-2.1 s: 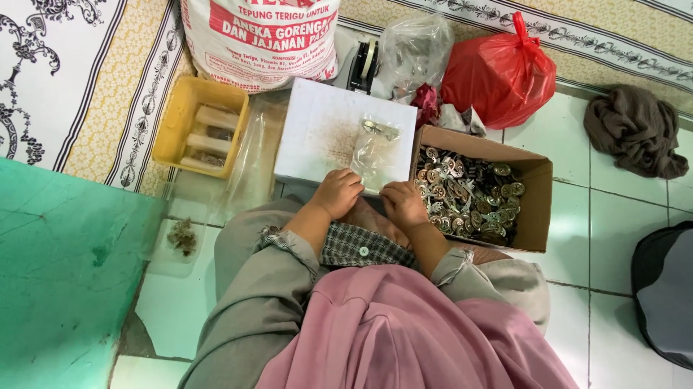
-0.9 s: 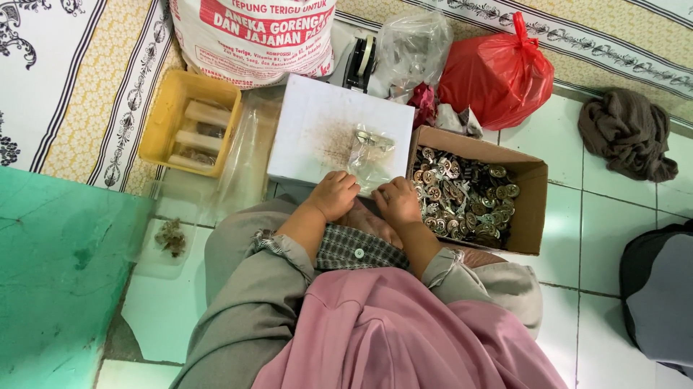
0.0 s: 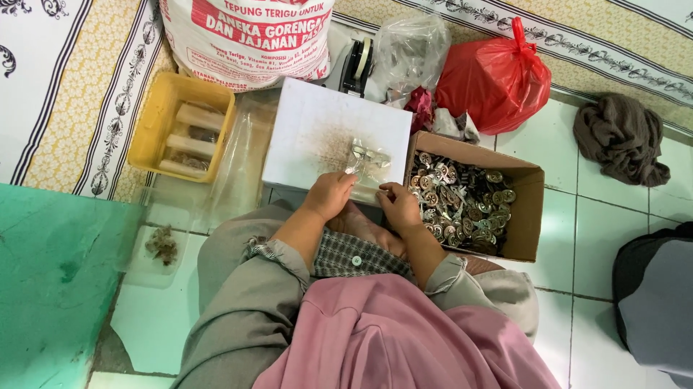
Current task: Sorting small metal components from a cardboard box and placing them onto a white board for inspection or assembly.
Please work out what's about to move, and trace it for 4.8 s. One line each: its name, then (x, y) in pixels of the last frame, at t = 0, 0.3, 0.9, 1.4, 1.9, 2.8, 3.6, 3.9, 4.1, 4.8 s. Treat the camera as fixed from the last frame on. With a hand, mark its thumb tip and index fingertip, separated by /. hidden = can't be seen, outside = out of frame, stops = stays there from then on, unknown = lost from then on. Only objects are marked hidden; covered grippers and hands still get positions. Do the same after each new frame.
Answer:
small clear plastic packet of metal parts: (367, 171) (368, 170) (368, 173) (367, 184) (367, 184) (377, 184) (374, 182) (375, 188) stops
left hand: (351, 185)/(355, 180) (358, 189)/(353, 188) (361, 188)/(355, 192) (355, 190)/(358, 174) (362, 231)/(368, 198) (364, 210)/(377, 190) (370, 219)/(375, 191) (364, 231)/(376, 198) stops
right hand: (379, 198)/(380, 189) (378, 197)/(382, 190) (376, 203)/(376, 196) (380, 198)/(382, 192) (380, 197)/(385, 188) (395, 146)/(395, 141) (359, 103)/(360, 105) (363, 101)/(363, 104) (364, 100)/(363, 103) (363, 110)/(367, 117)

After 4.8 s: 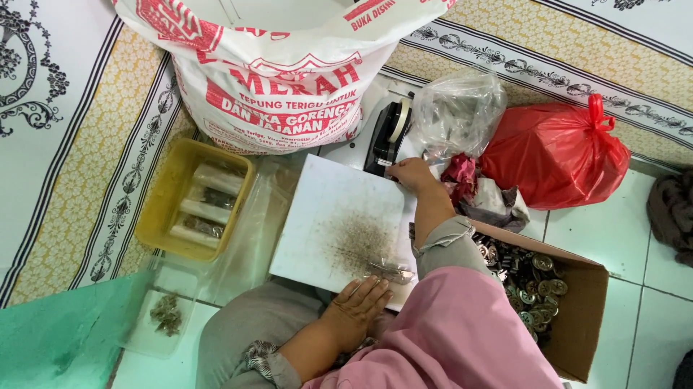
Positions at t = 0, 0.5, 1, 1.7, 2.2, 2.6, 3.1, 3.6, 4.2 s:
small clear plastic packet of metal parts: (390, 276) (387, 273) (388, 272) (386, 266) (388, 262) (385, 263) (388, 258) stops
strip of clear tape: hidden hidden (397, 178) (392, 281) (391, 274) (394, 268) hidden hidden hidden
left hand: (371, 321)/(388, 292) (372, 320)/(388, 292) (370, 316)/(386, 291) (360, 304)/(384, 279) (368, 312)/(382, 282) (370, 315)/(384, 279) (379, 306)/(386, 276) (380, 297)/(388, 272) (381, 304)/(390, 277)
right hand: (389, 172)/(393, 177) (386, 176)/(395, 181) (405, 173)/(409, 177) (399, 283)/(401, 276) (398, 277)/(398, 273) (398, 273)/(400, 270) (397, 275)/(399, 272) (395, 271)/(412, 266) (394, 271)/(412, 268)

